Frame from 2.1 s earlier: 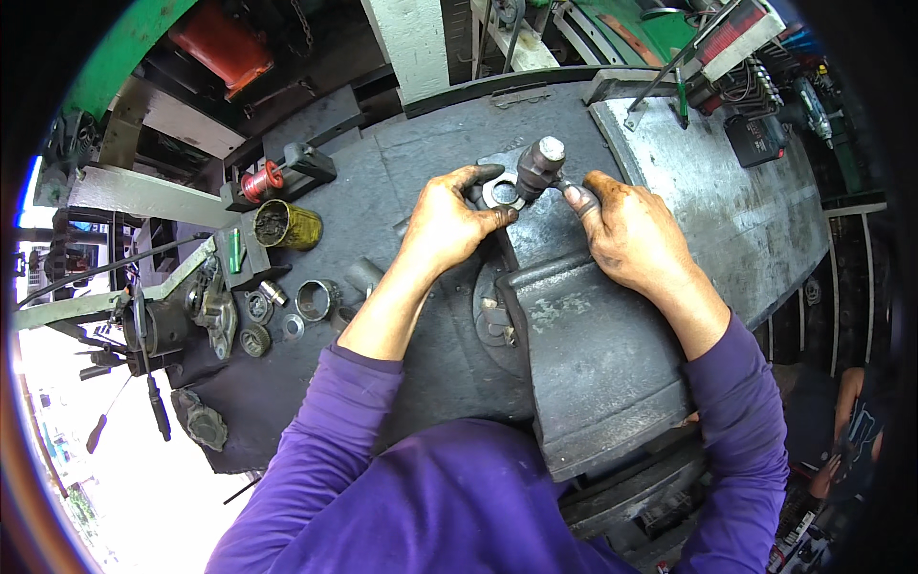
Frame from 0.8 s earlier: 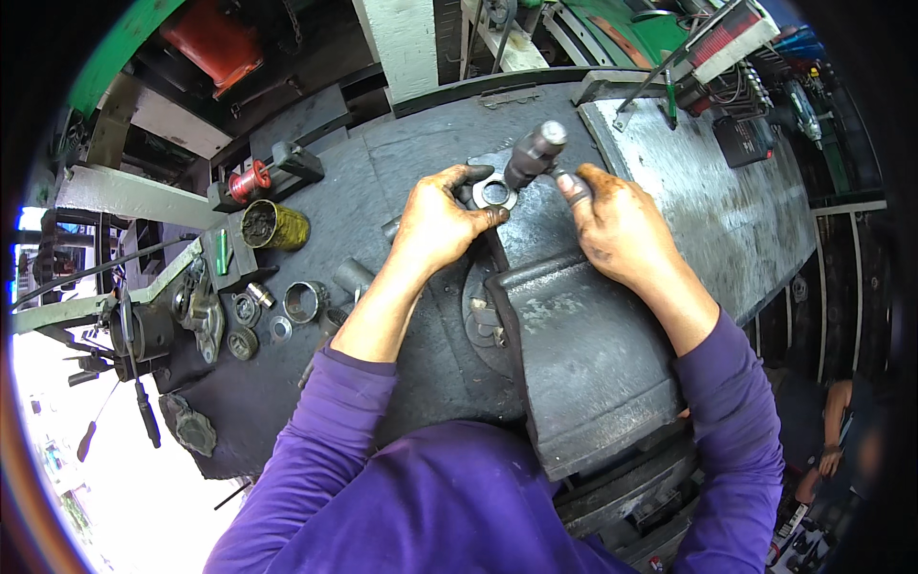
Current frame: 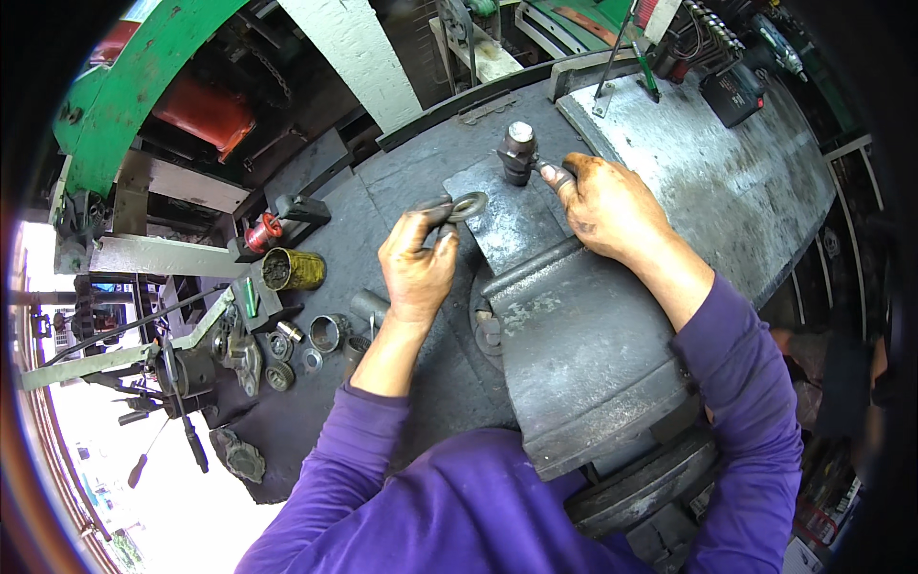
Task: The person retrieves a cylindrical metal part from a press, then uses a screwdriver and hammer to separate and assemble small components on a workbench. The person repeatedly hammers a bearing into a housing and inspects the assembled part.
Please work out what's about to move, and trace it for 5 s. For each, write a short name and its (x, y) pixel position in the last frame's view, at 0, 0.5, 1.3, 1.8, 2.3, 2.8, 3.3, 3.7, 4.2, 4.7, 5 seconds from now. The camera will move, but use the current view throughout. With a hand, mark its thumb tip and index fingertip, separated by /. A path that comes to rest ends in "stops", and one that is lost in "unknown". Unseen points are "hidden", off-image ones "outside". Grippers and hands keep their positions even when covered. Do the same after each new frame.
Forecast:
ball-peen hammer: (522, 155) (526, 157) (530, 161) (516, 171) (513, 163) (512, 172) (524, 143) (513, 155) (519, 158) (514, 170) (517, 170)
round metal bearing ring: (466, 207) (486, 217) (490, 217) stops
left hand: (452, 227)/(448, 207) (495, 244)/(467, 203) (503, 241)/(465, 190) (498, 236)/(478, 197) stops
right hand: (550, 171)/(571, 180) (551, 173)/(574, 179) (554, 179)/(575, 176) (542, 184)/(564, 180) (538, 181)/(559, 176) (537, 186)/(559, 180) (540, 178)/(562, 173) stops

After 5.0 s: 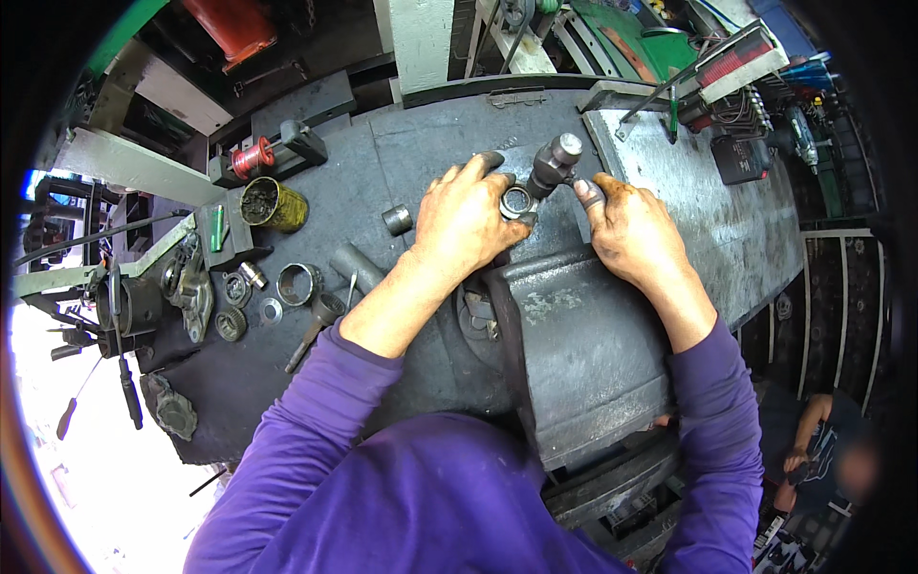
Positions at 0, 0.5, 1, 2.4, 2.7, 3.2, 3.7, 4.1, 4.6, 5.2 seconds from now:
ball-peen hammer: (556, 166) (570, 180) (577, 169) (567, 177) (584, 161) (574, 166) (577, 161) (559, 174) (589, 149) (546, 177)
round metal bearing ring: (518, 201) (518, 201) (518, 207) (518, 207) (518, 205) (520, 205) (520, 204) (518, 205) (497, 183) (417, 251)
left hand: (513, 224)/(504, 178) (514, 224)/(506, 179) (513, 237)/(515, 176) (527, 229)/(509, 184) (522, 228)/(505, 185) (523, 227)/(506, 182) (523, 224)/(507, 183) (523, 223)/(508, 182) (496, 190)/(492, 176) (369, 246)/(427, 228)
right hand: (585, 183)/(600, 183) (593, 196)/(606, 197) (598, 193)/(608, 194) (593, 190)/(606, 193) (604, 179)/(614, 185) (592, 192)/(604, 193) (590, 187)/(603, 193) (586, 183)/(599, 188) (604, 171)/(615, 180) (574, 193)/(596, 187)

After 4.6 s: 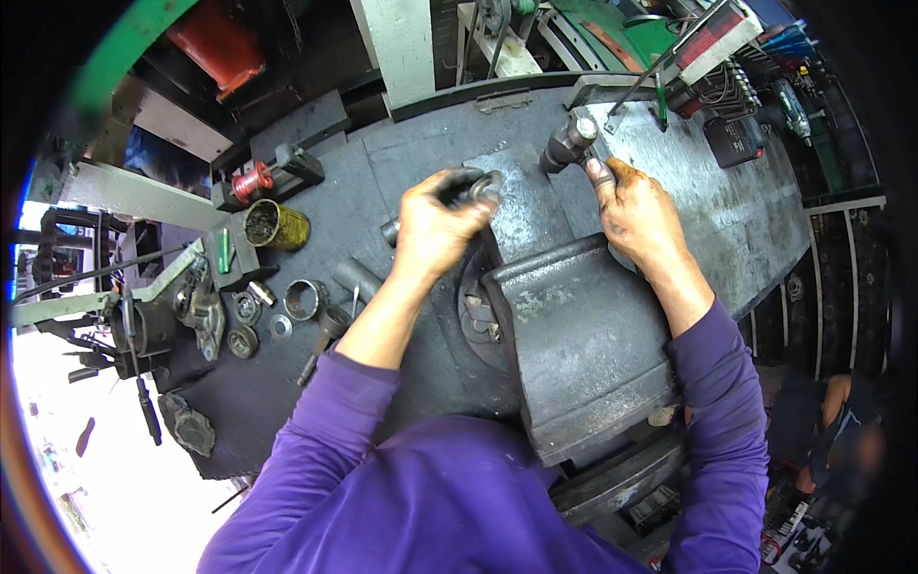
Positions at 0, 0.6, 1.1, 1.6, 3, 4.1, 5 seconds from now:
ball-peen hammer: (572, 145) (533, 177) (519, 197) (522, 191) (550, 190) (543, 186) (538, 189)
round metal bearing ring: (485, 188) (409, 259) (365, 308) (319, 362) (288, 322) (288, 312) (304, 316)
left hand: (483, 194)/(480, 181) (363, 258)/(417, 237) (341, 315)/(367, 297) (301, 367)/(320, 346) (261, 328)/(290, 303) (264, 323)/(289, 301) (305, 341)/(298, 319)
right hand: (588, 165)/(603, 173) (561, 190)/(584, 182) (552, 206)/(569, 183) (555, 203)/(569, 177) (572, 205)/(595, 195) (569, 203)/(591, 188) (567, 208)/(590, 197)

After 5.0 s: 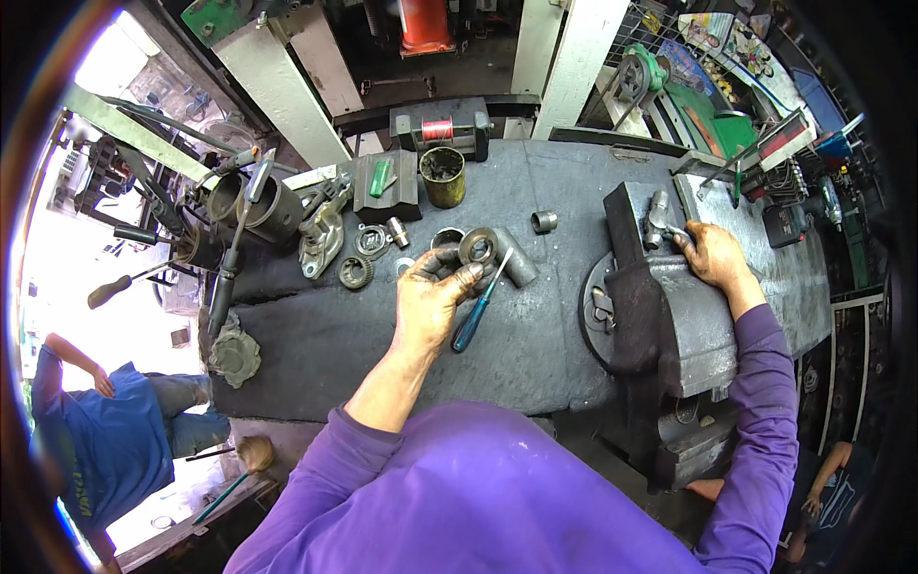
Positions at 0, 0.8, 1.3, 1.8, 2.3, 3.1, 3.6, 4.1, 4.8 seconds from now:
ball-peen hammer: (658, 221) (660, 223) (661, 220) (662, 219) (658, 219) (654, 218) (687, 189) (691, 202) (688, 209)
round metal bearing ring: (479, 248) (478, 256) (481, 261) (481, 269) (490, 274) (522, 264) (644, 203) stops
left hand: (474, 270)/(468, 251) (489, 277)/(475, 252) (501, 287)/(472, 243) (496, 293)/(472, 246) (504, 294)/(479, 250) (532, 281)/(511, 238) (638, 227)/(633, 185) (643, 243)/(628, 192) (645, 243)/(636, 195)
right hand: (678, 238)/(691, 236) (679, 237)/(692, 236) (679, 236)/(692, 235) (679, 235)/(691, 232) (678, 235)/(689, 230) (674, 234)/(689, 233) (700, 208)/(709, 218) (705, 216)/(711, 236) (703, 221)/(708, 243)

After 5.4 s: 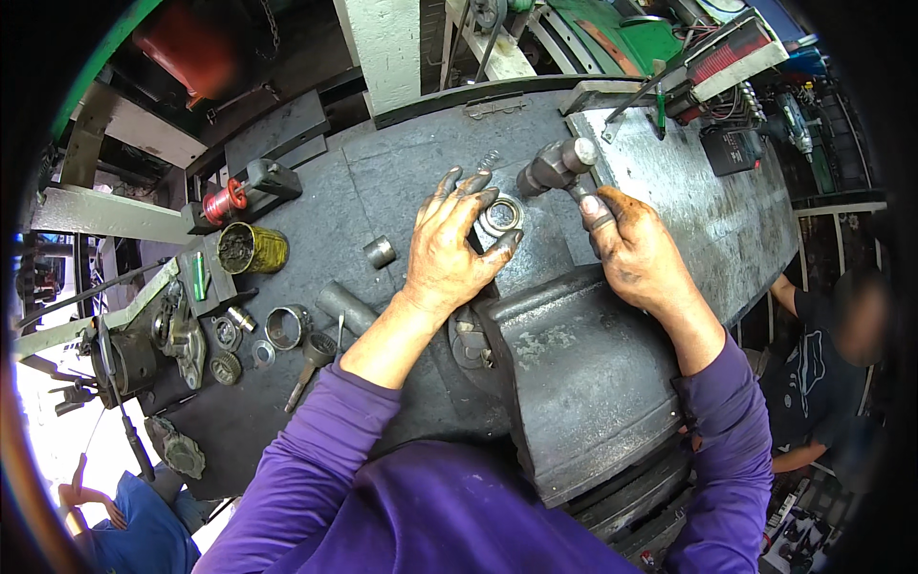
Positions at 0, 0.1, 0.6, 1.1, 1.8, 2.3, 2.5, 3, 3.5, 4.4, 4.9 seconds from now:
round metal bearing ring: (501, 217) (500, 210) (501, 211) (501, 211) (502, 211) (500, 212) (502, 212) (498, 212) (499, 212) (451, 216) (444, 215)
left hand: (507, 239)/(493, 194) (505, 235)/(491, 189) (507, 233)/(493, 188) (506, 236)/(490, 189) (506, 235)/(492, 189) (505, 237)/(491, 189) (506, 236)/(491, 188) (500, 246)/(481, 191) (489, 248)/(490, 216) (417, 207)/(445, 206) (417, 213)/(442, 209)

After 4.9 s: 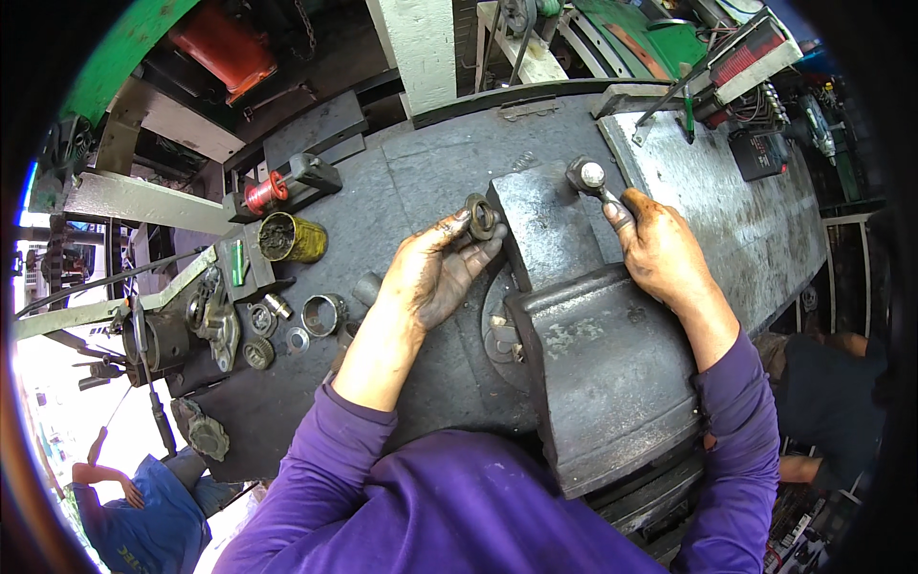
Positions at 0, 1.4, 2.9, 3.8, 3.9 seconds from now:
ball-peen hammer: (590, 178) (586, 180) (738, 526) (726, 319) (712, 307)
round metal bearing ring: (480, 217) (481, 223) (608, 477) (622, 459) (619, 460)
left hand: (454, 213)/(478, 210) (451, 222)/(477, 214) (589, 482)/(643, 449) (603, 465)/(639, 417) (598, 466)/(635, 418)
right hand: (609, 206)/(624, 210) (606, 208)/(623, 214) (705, 560)/(710, 535) (723, 348)/(727, 343) (712, 334)/(716, 326)

